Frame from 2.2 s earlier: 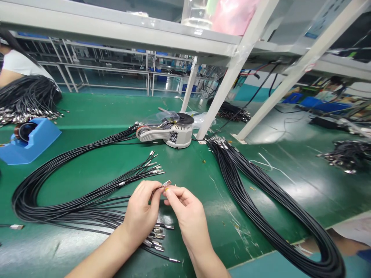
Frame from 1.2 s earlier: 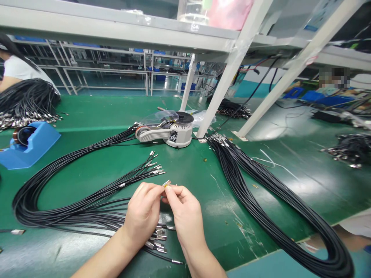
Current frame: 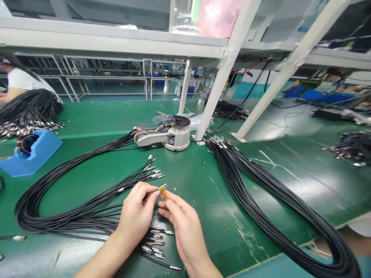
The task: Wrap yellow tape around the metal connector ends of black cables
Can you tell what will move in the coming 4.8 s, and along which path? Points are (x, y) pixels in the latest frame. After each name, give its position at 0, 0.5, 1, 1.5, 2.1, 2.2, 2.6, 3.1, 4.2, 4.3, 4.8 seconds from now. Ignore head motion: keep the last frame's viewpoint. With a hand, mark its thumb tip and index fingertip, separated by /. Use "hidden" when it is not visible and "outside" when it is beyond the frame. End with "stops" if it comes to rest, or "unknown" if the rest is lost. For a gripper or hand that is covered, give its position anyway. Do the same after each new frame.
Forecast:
right hand: (167, 198)/(161, 190) (165, 188)/(165, 194) (165, 194)/(164, 201) (168, 193)/(168, 199) (163, 194)/(162, 200) (164, 194)/(162, 200) (163, 193)/(162, 200) (162, 193)/(160, 199) (164, 194)/(163, 200) stops

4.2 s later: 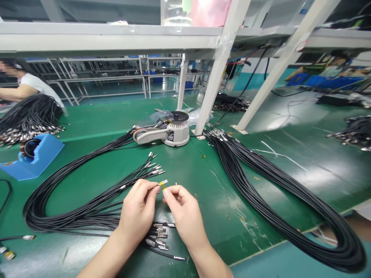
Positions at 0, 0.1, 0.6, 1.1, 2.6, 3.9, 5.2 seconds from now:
black cable with metal connector: (163, 182) (163, 183) (162, 184) (162, 184) (171, 200) (170, 205) (177, 213)
piece of yellow tape: (163, 187) (162, 186) (160, 186) (159, 186) (170, 200) (173, 204) (178, 213)
left hand: (155, 188)/(161, 189) (156, 188)/(160, 190) (160, 187)/(158, 194) (160, 187)/(157, 197) (168, 201)/(170, 200) (160, 210)/(164, 211) (173, 212)/(174, 223)
right hand: (164, 189)/(163, 194) (164, 190)/(163, 195) (163, 189)/(163, 197) (162, 188)/(161, 195) (172, 198)/(175, 204) (177, 200)/(178, 208) (179, 211)/(182, 220)

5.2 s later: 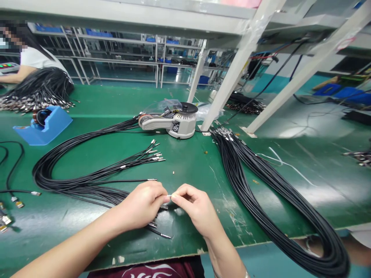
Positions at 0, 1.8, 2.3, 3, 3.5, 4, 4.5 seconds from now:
right hand: (172, 195)/(174, 202) (199, 98)/(201, 98) (197, 96)/(198, 98) (155, 189)/(154, 178) (144, 196)/(148, 178) (145, 191)/(149, 176) (145, 190)/(149, 175)

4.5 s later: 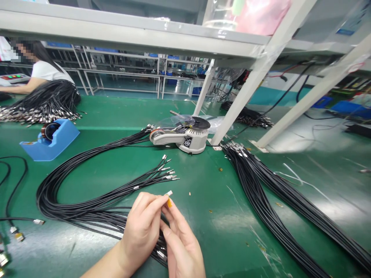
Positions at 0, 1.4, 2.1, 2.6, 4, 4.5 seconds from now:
black cable with metal connector: (169, 194) (168, 198) (167, 198) (167, 201) (175, 214) (177, 224)
piece of yellow tape: (169, 203) (166, 201) (165, 200) (164, 205) (175, 214) (175, 217)
left hand: (158, 205)/(171, 197) (160, 201)/(162, 205) (167, 200)/(160, 206) (166, 203)/(160, 212) (171, 215)/(173, 219) (175, 222)/(177, 232)
right hand: (168, 223)/(169, 202) (167, 204)/(166, 209) (166, 204)/(164, 209) (165, 205)/(165, 211) (178, 213)/(178, 219) (180, 222)/(181, 230)

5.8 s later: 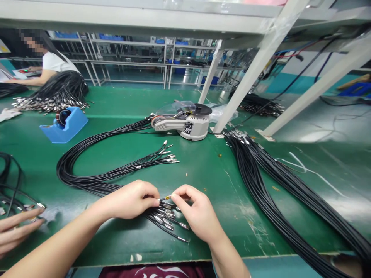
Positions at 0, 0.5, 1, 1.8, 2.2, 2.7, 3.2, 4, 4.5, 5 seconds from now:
black cable with metal connector: hidden hidden hidden hidden hidden (144, 169) (177, 165) (196, 162) (192, 155) (193, 155)
left hand: (160, 198)/(158, 207) (165, 195)/(164, 204) (167, 196)/(166, 206) (170, 198)/(171, 208) (164, 201)/(166, 210) (141, 170)/(143, 174) (150, 177)/(153, 177) (192, 163)/(197, 166) (189, 156)/(194, 158) (190, 155)/(196, 158)
right hand: (174, 193)/(173, 200) (173, 191)/(173, 199) (172, 193)/(173, 201) (173, 199)/(171, 203) (171, 202)/(171, 210) (172, 176)/(168, 182) (190, 152)/(188, 148) (211, 127)/(209, 130) (194, 114)/(191, 116) (191, 112)/(190, 114)

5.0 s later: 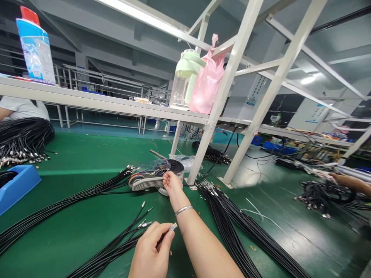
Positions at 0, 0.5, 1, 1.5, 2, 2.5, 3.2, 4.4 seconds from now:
black cable with metal connector: (173, 227) (172, 226) (174, 230) (176, 260) (175, 263) (175, 261) (174, 259) (174, 262)
piece of yellow tape: hidden hidden (183, 224) (177, 271) (175, 269) (175, 268) (173, 265) (174, 270)
left hand: (171, 229)/(176, 230) (169, 228)/(172, 224) (168, 236)/(173, 231) (167, 272)/(175, 275) outside/(179, 274) (164, 277)/(178, 273) (165, 277)/(179, 261) (166, 277)/(171, 270)
right hand: (166, 169)/(165, 170) (177, 159)/(177, 158) (185, 214)/(183, 221) (180, 269)/outside (175, 270)/outside (176, 271)/outside (174, 267)/outside (177, 274)/(173, 277)

